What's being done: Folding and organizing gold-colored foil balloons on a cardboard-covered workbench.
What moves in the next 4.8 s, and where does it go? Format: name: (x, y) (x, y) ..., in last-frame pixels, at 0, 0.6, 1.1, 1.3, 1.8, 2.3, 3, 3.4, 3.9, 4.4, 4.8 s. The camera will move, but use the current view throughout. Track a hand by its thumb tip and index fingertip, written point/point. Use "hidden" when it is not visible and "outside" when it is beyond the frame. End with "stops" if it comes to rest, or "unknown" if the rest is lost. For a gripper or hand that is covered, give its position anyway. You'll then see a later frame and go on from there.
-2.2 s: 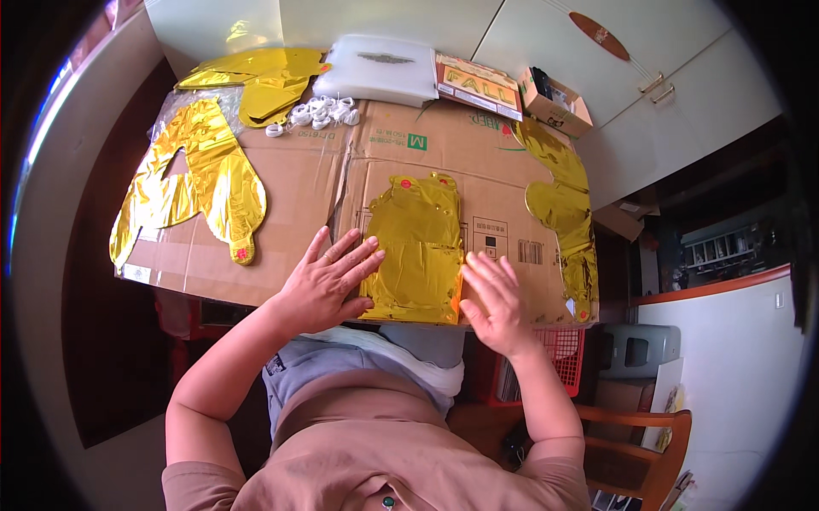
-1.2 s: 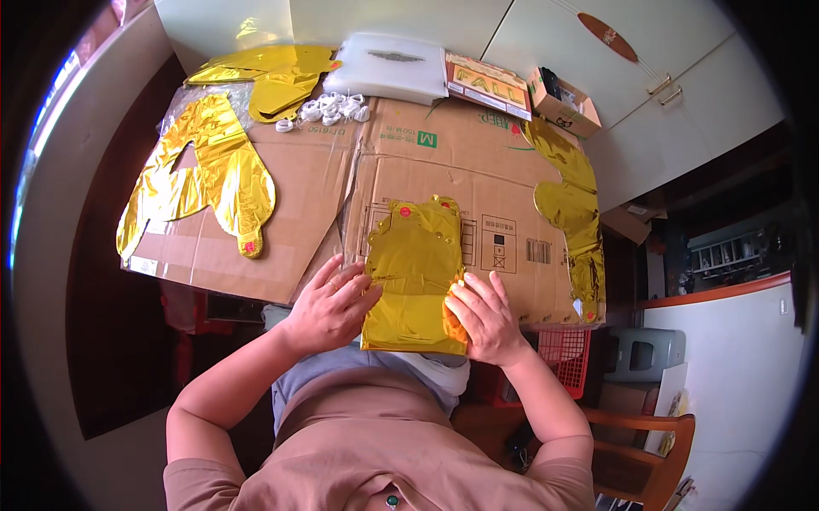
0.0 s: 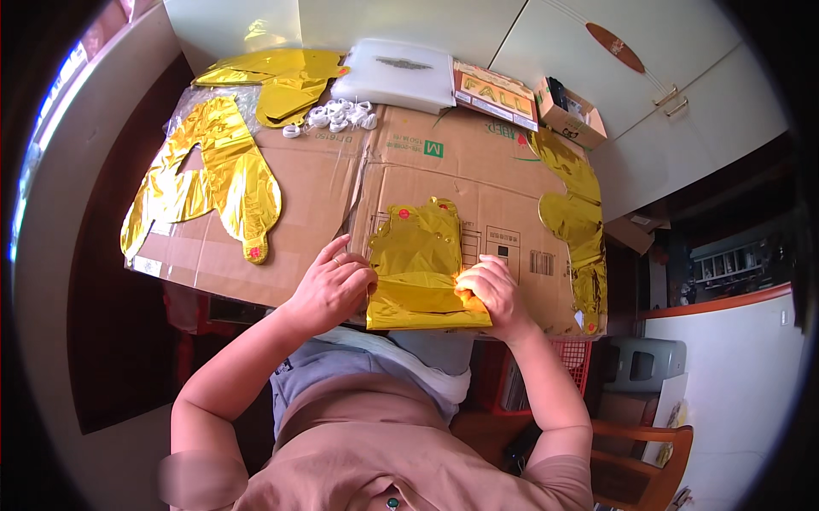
folded gold foil balloon bundle: (417, 271) (423, 247) (429, 243) (428, 242) (425, 245) (428, 244) stops
left hand: (363, 285)/(371, 281) (371, 263)/(363, 259) (376, 268)/(371, 250) (374, 266)/(370, 240) (372, 266)/(370, 234) (410, 268)/(423, 236) (440, 267)/(437, 217) (433, 262)/(427, 213) (426, 258)/(423, 212) unknown
right hand: (461, 300)/(464, 288) (463, 267)/(464, 263) (464, 270)/(464, 257) (463, 276)/(466, 255) (462, 278)/(469, 253) (464, 276)/(475, 247) (462, 276)/(473, 247) (464, 276)/(474, 249) (464, 273)/(474, 249) (462, 279)/(469, 258) (466, 274)/(471, 257)

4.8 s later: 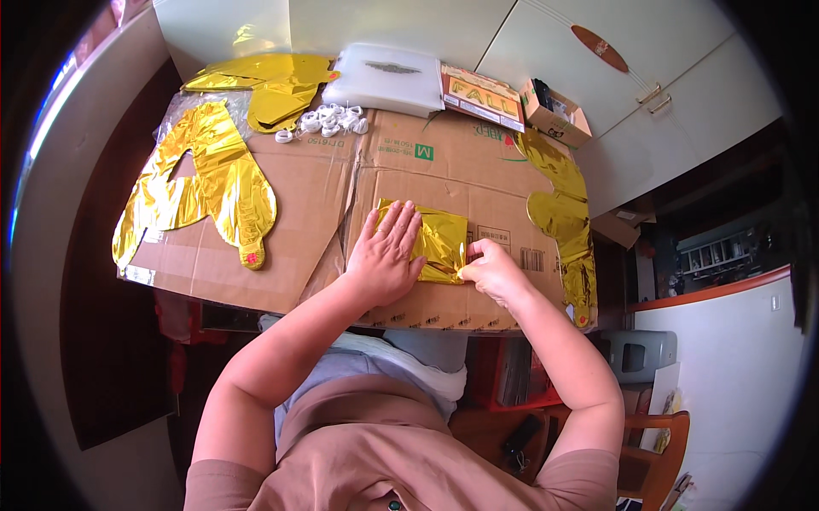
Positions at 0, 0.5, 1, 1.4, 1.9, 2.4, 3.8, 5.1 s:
folded gold foil balloon bundle: (425, 243) (423, 242) (421, 241) (421, 241) (423, 241) (418, 236) (406, 238) (423, 242)
right hand: (459, 273)/(463, 256) (461, 259)/(475, 230) (428, 256)/(452, 216) (472, 249)/(485, 230) (465, 248)/(474, 251) (415, 242)/(439, 206) (429, 250)/(452, 213) (484, 239)/(504, 213)

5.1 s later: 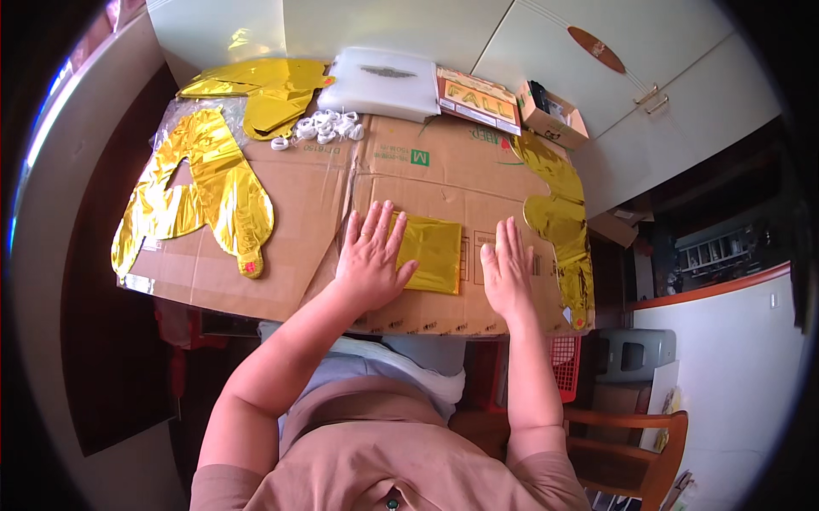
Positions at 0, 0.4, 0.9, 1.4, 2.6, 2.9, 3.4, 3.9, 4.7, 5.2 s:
folded gold foil balloon bundle: (420, 252) (414, 251) (399, 252) (417, 253) (411, 248) stops
FALL printed backing card: (479, 100) (479, 100) (479, 100) (479, 100) (477, 96) (479, 96) (471, 88) (305, 327) (472, 237) (463, 202)
left hand: (412, 262)/(400, 214) (409, 265)/(399, 216) (385, 261)/(380, 206) (417, 278)/(424, 232) (400, 214)/(409, 190) (385, 173)/(391, 160) (363, 173)/(370, 165) (248, 282)/(264, 256) (324, 148)/(319, 148) (369, 106)/(365, 98)
right hand: (481, 246)/(501, 220) (412, 248)/(433, 212) (412, 250)/(435, 211) (452, 244)/(456, 213) (478, 126)/(478, 112) (479, 125)/(479, 126) (496, 115)/(494, 106) (383, 311)/(391, 309) (496, 255)/(496, 232) (491, 227)/(491, 207)

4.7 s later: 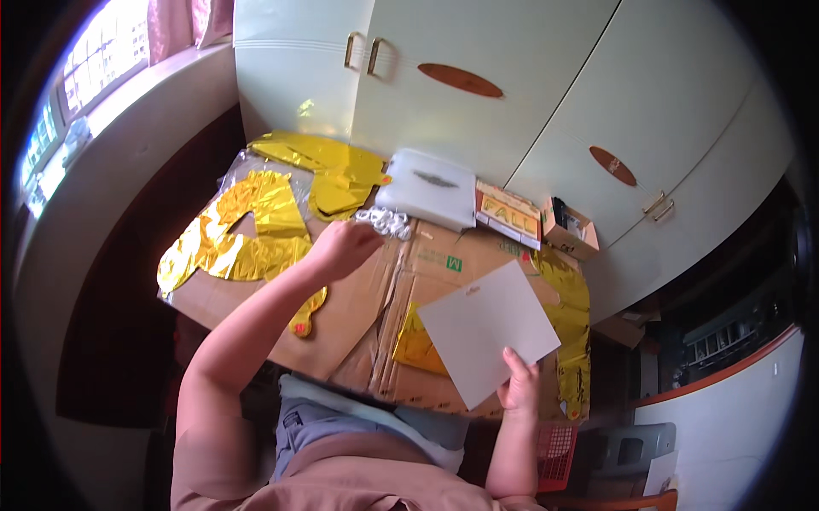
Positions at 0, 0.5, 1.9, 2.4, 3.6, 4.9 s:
FALL printed backing card: (489, 333) (484, 307) (460, 329) (435, 413) (462, 359) (459, 321)
clear plastic bag: hidden (427, 190) (440, 235) (446, 310) (450, 291) (448, 273)
left hand: (378, 242)/(373, 240) (414, 207)/(410, 197) (431, 204)/(447, 192) (420, 300)/(430, 293) (419, 316)/(436, 314) (438, 306)/(447, 301)
right hand: (506, 350)/(507, 331) (504, 326)/(506, 310) (489, 346)/(485, 327) (463, 424)/(461, 402) (477, 379)/(467, 374) (500, 343)/(491, 353)

